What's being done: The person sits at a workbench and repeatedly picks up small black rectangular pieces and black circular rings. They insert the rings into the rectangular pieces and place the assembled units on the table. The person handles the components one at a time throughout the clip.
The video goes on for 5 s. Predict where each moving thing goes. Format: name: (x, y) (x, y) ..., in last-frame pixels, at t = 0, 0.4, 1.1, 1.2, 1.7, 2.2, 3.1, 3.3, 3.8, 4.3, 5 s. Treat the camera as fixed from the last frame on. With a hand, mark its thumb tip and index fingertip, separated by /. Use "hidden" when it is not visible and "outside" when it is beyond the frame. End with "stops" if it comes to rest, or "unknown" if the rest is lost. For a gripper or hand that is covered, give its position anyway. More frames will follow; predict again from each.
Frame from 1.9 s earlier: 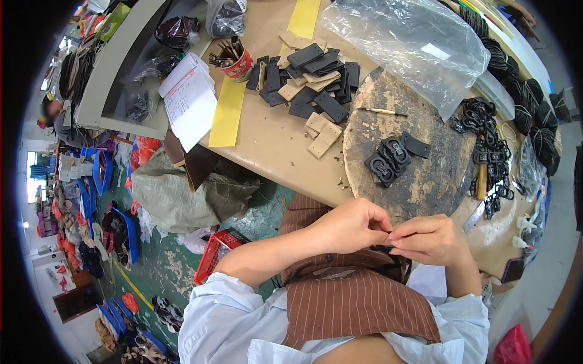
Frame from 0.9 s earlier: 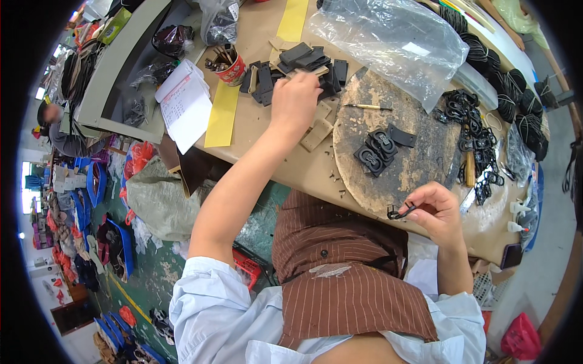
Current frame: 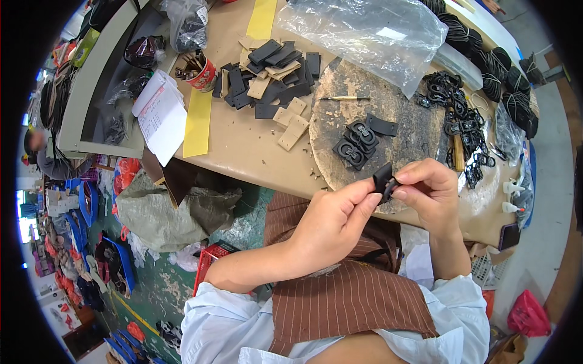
black oval ring buckle: (389, 190) (383, 200) (374, 189) (375, 186) (368, 181) (377, 184) (378, 180) (378, 183) (360, 112) stops
black rectangular piece: (382, 178) (379, 193) (371, 184) (373, 181) (365, 175) (373, 181) (376, 175) (378, 177) (360, 114) stops
left hand: (373, 196)/(381, 183) (368, 202)/(379, 189) (367, 192)/(362, 176) (366, 188)/(360, 175) (357, 175)/(359, 173) (364, 185)/(368, 174) (364, 185)/(363, 174) (366, 182)/(367, 176) (360, 149)/(349, 116) (394, 181)/(398, 145) (363, 201)/(363, 198)
right hand: (393, 201)/(399, 185) (386, 208)/(394, 193) (387, 189)/(386, 177) (387, 184)/(388, 174) (380, 173)/(375, 172) (386, 178)/(380, 172) (392, 181)/(388, 175) (391, 181)/(387, 181) (456, 110)/(465, 95) (416, 167)/(412, 151) (376, 220)/(376, 203)

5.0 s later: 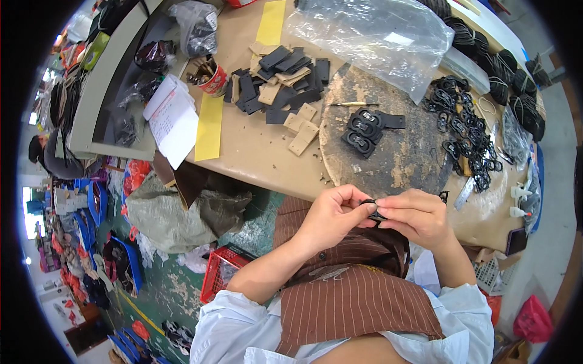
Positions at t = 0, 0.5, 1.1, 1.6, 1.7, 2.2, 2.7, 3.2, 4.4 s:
black oval ring buckle: (374, 210) (373, 213) (380, 203) (391, 210) (387, 209) (378, 207) (392, 204) (385, 198) (384, 190)
black rectangular piece: hidden hidden hidden (293, 103) (292, 105) (347, 137) (379, 171) (381, 190) (381, 184)
left hand: (371, 205)/(371, 202) (373, 208)/(370, 173) (378, 184)/(379, 172) (295, 108)/(280, 109) (297, 111)/(279, 121) (351, 149)/(349, 132) (368, 185)/(372, 170) (372, 194)/(380, 180) (373, 194)/(370, 180)
right hand: (384, 225)/(384, 208) (386, 223)/(377, 197) (396, 206)/(396, 196) (404, 217)/(404, 200) (400, 215)/(400, 200) (393, 221)/(397, 208) (401, 213)/(408, 203) (391, 202)/(394, 186) (397, 187)/(397, 176)

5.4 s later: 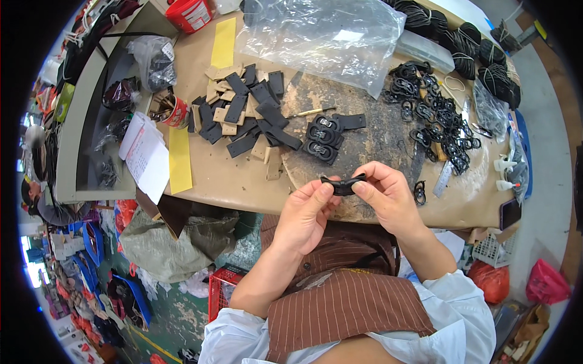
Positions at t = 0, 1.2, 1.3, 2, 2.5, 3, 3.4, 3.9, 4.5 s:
black oval ring buckle: (343, 188) (338, 164) stops
black rectangular piece: (343, 184) (338, 165) stops
black oval ring buckle: hidden (337, 212) (334, 211) (354, 242) (373, 227) (349, 210) (353, 210) (353, 205) (355, 217)
black rectangular piece: (271, 114) (271, 114) (271, 114) (271, 114) (296, 135) (327, 163) (348, 179) (349, 197) (352, 206)
left hand: (329, 185)/(334, 180) (349, 212)/(349, 210) (347, 210)/(345, 206) (350, 240)/(350, 214) (274, 118)/(294, 107) (324, 173)/(330, 158) (337, 194)/(345, 180) (342, 204)/(353, 190) (346, 219)/(357, 209)
right hand: (356, 186)/(354, 181) (357, 224)/(353, 208) (353, 223)/(352, 210) (367, 249)/(354, 233) (387, 233)/(387, 218) (368, 212)/(369, 201) (369, 211)/(366, 204) (361, 208)/(361, 190) (360, 219)/(367, 204)

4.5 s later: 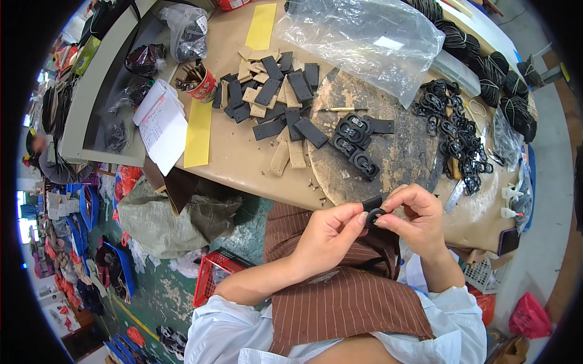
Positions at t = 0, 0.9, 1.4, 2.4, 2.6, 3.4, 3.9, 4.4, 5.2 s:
black oval ring buckle: (376, 217) (367, 188) (378, 194) (370, 186) (378, 189) (364, 132) (363, 127) stops
black rectangular piece: (373, 207) (368, 185) (377, 189) (371, 180) (378, 183) (363, 134) stops
black oval ring buckle: (433, 202) (433, 202) hidden hidden hidden (436, 206) (379, 219) (367, 208) (367, 223)
left hand: (365, 219)/(375, 211) (369, 195)/(367, 178) (368, 200)/(365, 181) (354, 177)/(361, 173) (364, 177)/(372, 171) (359, 127)/(344, 105) (369, 215)/(375, 210) (363, 210)/(354, 181) (350, 192)/(361, 174)
right hand: (379, 221)/(387, 207) (380, 199)/(377, 187) (392, 193)/(391, 180) (384, 186)/(380, 183) (393, 190)/(389, 184) (435, 206)/(438, 197) (388, 229)/(380, 206) (364, 233)/(372, 218) (382, 236)/(382, 223)

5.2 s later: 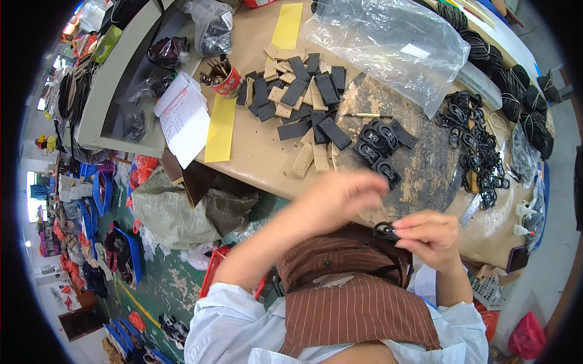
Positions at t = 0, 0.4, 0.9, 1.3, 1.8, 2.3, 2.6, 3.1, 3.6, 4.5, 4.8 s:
black oval ring buckle: (386, 231) (400, 227) (410, 231) (407, 228) (392, 223) (395, 219) (395, 220) (396, 203) (392, 236) (399, 209) (404, 202)
black rectangular piece: (335, 134) (350, 131) (404, 196) (405, 202) (392, 210) (394, 217) (392, 219) (395, 198) (392, 233) (398, 203) (403, 197)
left hand: (371, 198)/(382, 181) (341, 141)/(352, 131) (392, 205)/(403, 194) (388, 213)/(398, 199) (380, 214)/(393, 206) (387, 234)/(394, 215) (387, 230)/(391, 219) (387, 208)/(388, 185) (384, 247)/(393, 214) (384, 208)/(383, 196) (391, 195)/(395, 196)
right hand: (399, 244)/(400, 231) (413, 241)/(418, 224) (417, 240)/(427, 228) (416, 232)/(423, 220) (398, 227)/(405, 212) (399, 230)/(398, 209) (401, 229)/(398, 211) (403, 219)/(404, 201) (409, 238)/(404, 225) (412, 212)/(415, 197) (422, 199)/(413, 197)

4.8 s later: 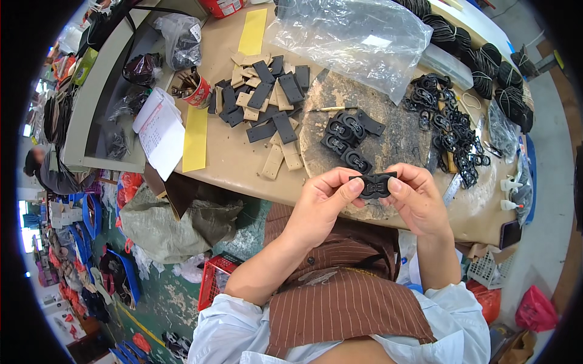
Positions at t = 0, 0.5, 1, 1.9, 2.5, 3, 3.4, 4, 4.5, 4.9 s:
black oval ring buckle: (374, 187) (378, 197) (377, 199) (369, 208) (367, 209) (368, 226) (366, 220) hidden hidden hidden
black rectangular piece: (373, 183) (376, 194) (375, 197) (368, 206) (366, 207) (370, 225) (366, 215) (378, 232) (379, 239) (381, 246)
left hand: (359, 183)/(365, 183) (360, 192)/(366, 193) (364, 199)/(364, 213) (375, 219)/(372, 196) (377, 221)/(373, 191) (387, 236)/(376, 208) (372, 230)/(368, 214) (357, 243)/(364, 234) (357, 253)/(365, 244) (359, 259)/(367, 249)
right hand: (392, 182)/(383, 182) (378, 208)/(386, 174) (378, 214)/(383, 187) (382, 224)/(382, 194) (386, 207)/(383, 197) (393, 218)/(393, 224) (383, 219)/(382, 214) (383, 244)/(382, 218) (384, 249)/(382, 228) (382, 252)/(382, 237)

